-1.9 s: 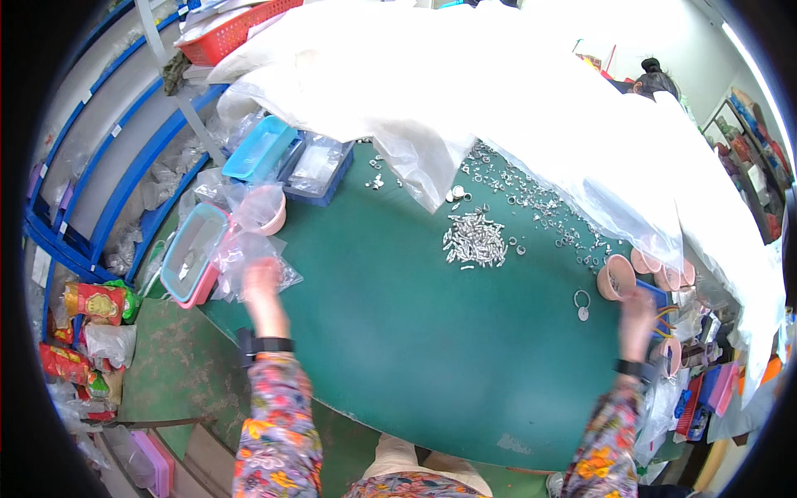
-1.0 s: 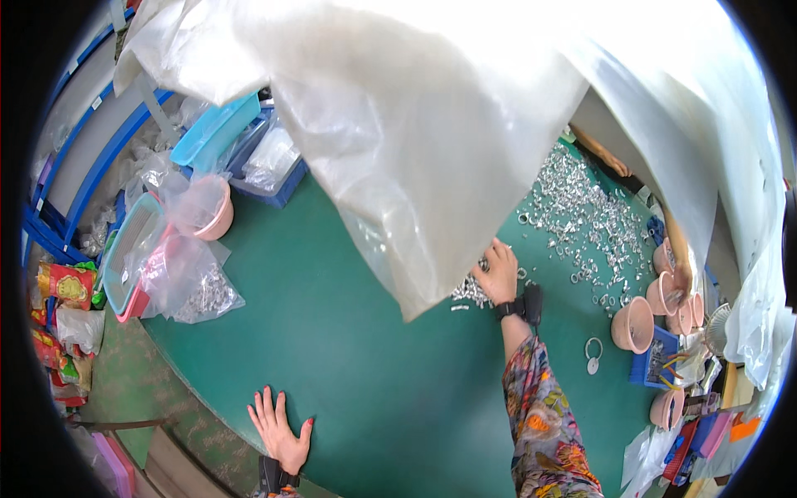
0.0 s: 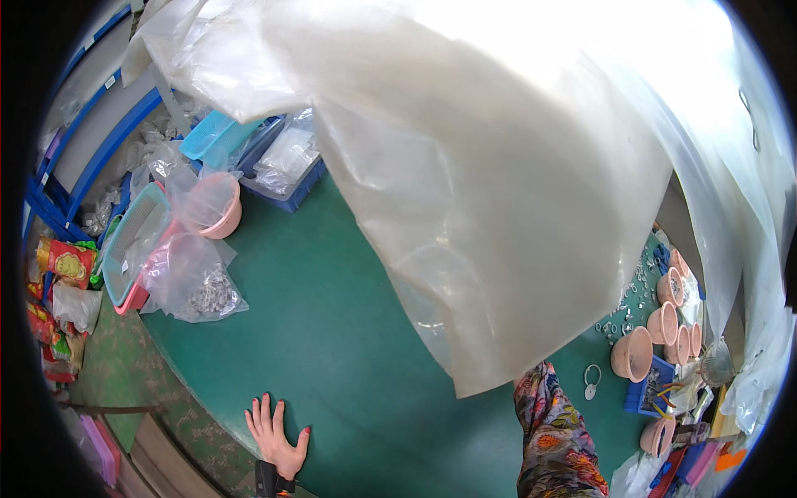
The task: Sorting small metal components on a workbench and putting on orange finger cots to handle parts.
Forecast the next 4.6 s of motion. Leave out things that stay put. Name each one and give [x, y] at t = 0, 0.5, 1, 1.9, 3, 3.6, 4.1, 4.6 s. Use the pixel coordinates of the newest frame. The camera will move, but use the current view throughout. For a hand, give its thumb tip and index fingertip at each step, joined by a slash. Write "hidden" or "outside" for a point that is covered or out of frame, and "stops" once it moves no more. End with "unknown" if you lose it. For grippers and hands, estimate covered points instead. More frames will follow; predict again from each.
left hand: [306, 431]/[280, 405] [304, 430]/[280, 401] [298, 429]/[275, 401] [310, 431]/[285, 404] [220, 382]/[204, 358] [226, 382]/[211, 357] unknown
right hand: [470, 281]/[469, 271] [507, 307]/[512, 290] [525, 301]/[533, 285] [476, 290]/[476, 264] [431, 202]/[433, 197] [426, 210]/[430, 201] [402, 195]/[386, 185] [413, 203]/[399, 191]

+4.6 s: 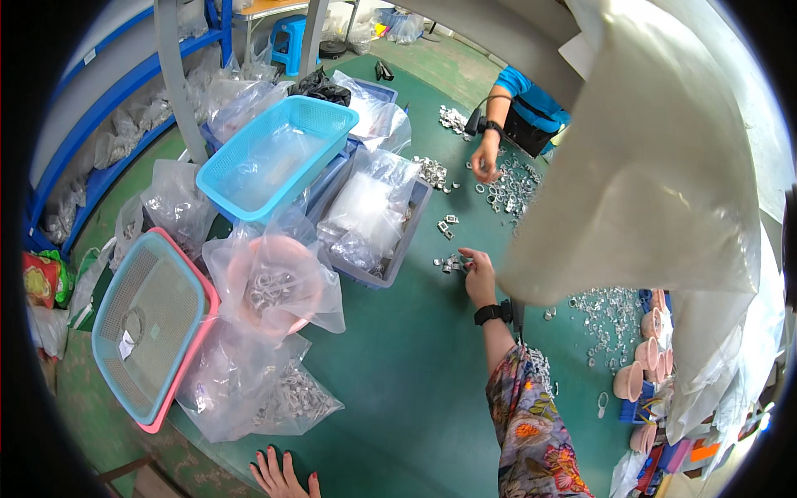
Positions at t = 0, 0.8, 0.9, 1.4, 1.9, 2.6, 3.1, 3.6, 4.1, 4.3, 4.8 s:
pile of small silver metal pins: [539, 370] [539, 370] [539, 370] [539, 370] [539, 370] [539, 370] [539, 370] [553, 380] [569, 392] [587, 404] [612, 435]
right hand: [475, 265]/[461, 251] [475, 268]/[464, 255] [476, 266]/[465, 253] [475, 240]/[464, 223] [472, 220]/[468, 210] [477, 299]/[482, 290] [529, 364]/[542, 346] [518, 339]/[525, 317] [517, 364]/[523, 340] [511, 386]/[512, 362] [510, 358]/[516, 338]

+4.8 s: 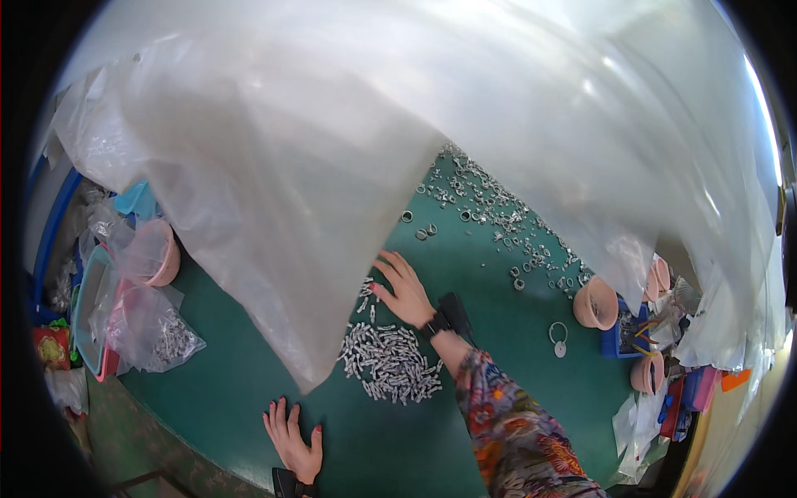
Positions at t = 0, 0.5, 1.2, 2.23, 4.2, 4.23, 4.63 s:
right hand: [374, 291]/[377, 267] [409, 334]/[409, 314] [418, 334]/[419, 324] [447, 299]/[446, 299] [430, 336]/[433, 332] [426, 339]/[430, 335] [466, 267]/[473, 251]

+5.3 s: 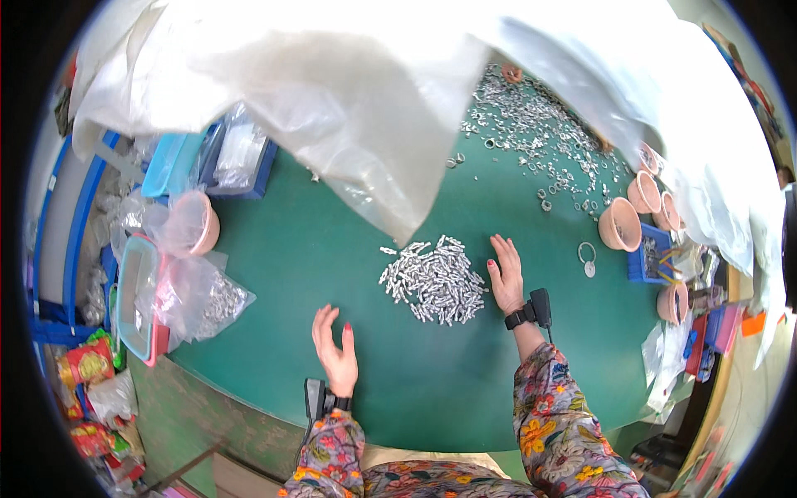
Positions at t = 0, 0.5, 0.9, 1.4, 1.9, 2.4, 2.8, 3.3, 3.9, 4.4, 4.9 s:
pile of small silver metal pins: [433, 281] [426, 295] [477, 330] [493, 337] [513, 319] stops
left hand: [348, 329]/[337, 313] [407, 273]/[395, 243] [482, 318]/[484, 286] [445, 393]/[455, 344] [479, 349]/[476, 311] [467, 373]/[464, 343] [515, 429]/[523, 407] [519, 454]/[532, 430] [544, 474]/[533, 465] [529, 466]/[531, 452] [516, 435]/[518, 422]
right hand: [488, 263]/[494, 239] [421, 272]/[417, 245] [481, 320]/[485, 291] [475, 387]/[503, 351] [541, 358]/[561, 336] [588, 404]/[594, 396] [526, 453]/[540, 434] outside/[482, 490] outside outside [569, 469]/[571, 445]

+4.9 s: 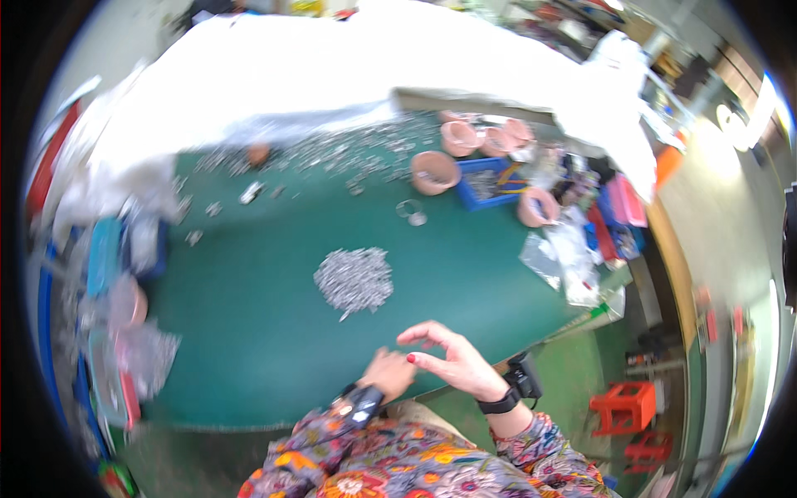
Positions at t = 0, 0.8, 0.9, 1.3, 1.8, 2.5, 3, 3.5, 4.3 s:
large silver metal ring: [408, 208] [408, 208] [408, 208] [408, 208] [408, 208] [413, 202] [400, 312] [292, 379] outside
left hand: [415, 374]/[413, 364] [454, 416]/[453, 411] [452, 404]/[443, 397] [438, 406]/[430, 398] [423, 435]/[414, 427] [361, 458]/[347, 457] [371, 362]/[378, 349] [312, 391]/[319, 386] outside
right hand: [408, 361]/[401, 340] [532, 384]/[530, 384] [521, 369]/[521, 367] [494, 382]/[492, 378] [505, 407]/[503, 408] [405, 212]/[410, 206] [422, 328]/[422, 320] [347, 383]/[338, 365] outside

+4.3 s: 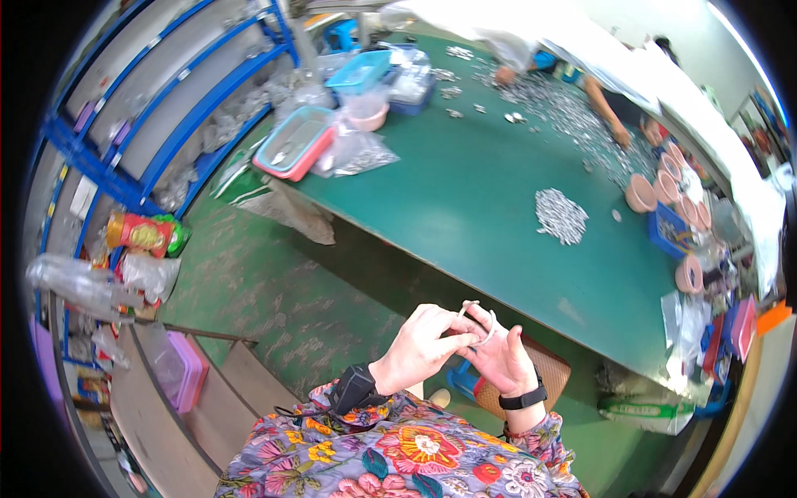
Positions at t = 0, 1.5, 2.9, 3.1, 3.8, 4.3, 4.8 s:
large silver metal ring: [479, 325] [137, 164] [298, 51] [310, 45] hidden hidden hidden
left hand: [460, 347]/[476, 338] [147, 175]/[150, 175] [253, 72]/[254, 72] [256, 68]/[257, 69] [263, 66]/[264, 71] [270, 52]/[273, 53] [278, 61]/[281, 62]
right hand: [514, 323]/[468, 307] [152, 182]/[144, 168] [302, 60]/[305, 59] [313, 54]/[316, 54] [318, 54]/[322, 54] [319, 69]/[319, 72] [258, 110]/[260, 113]

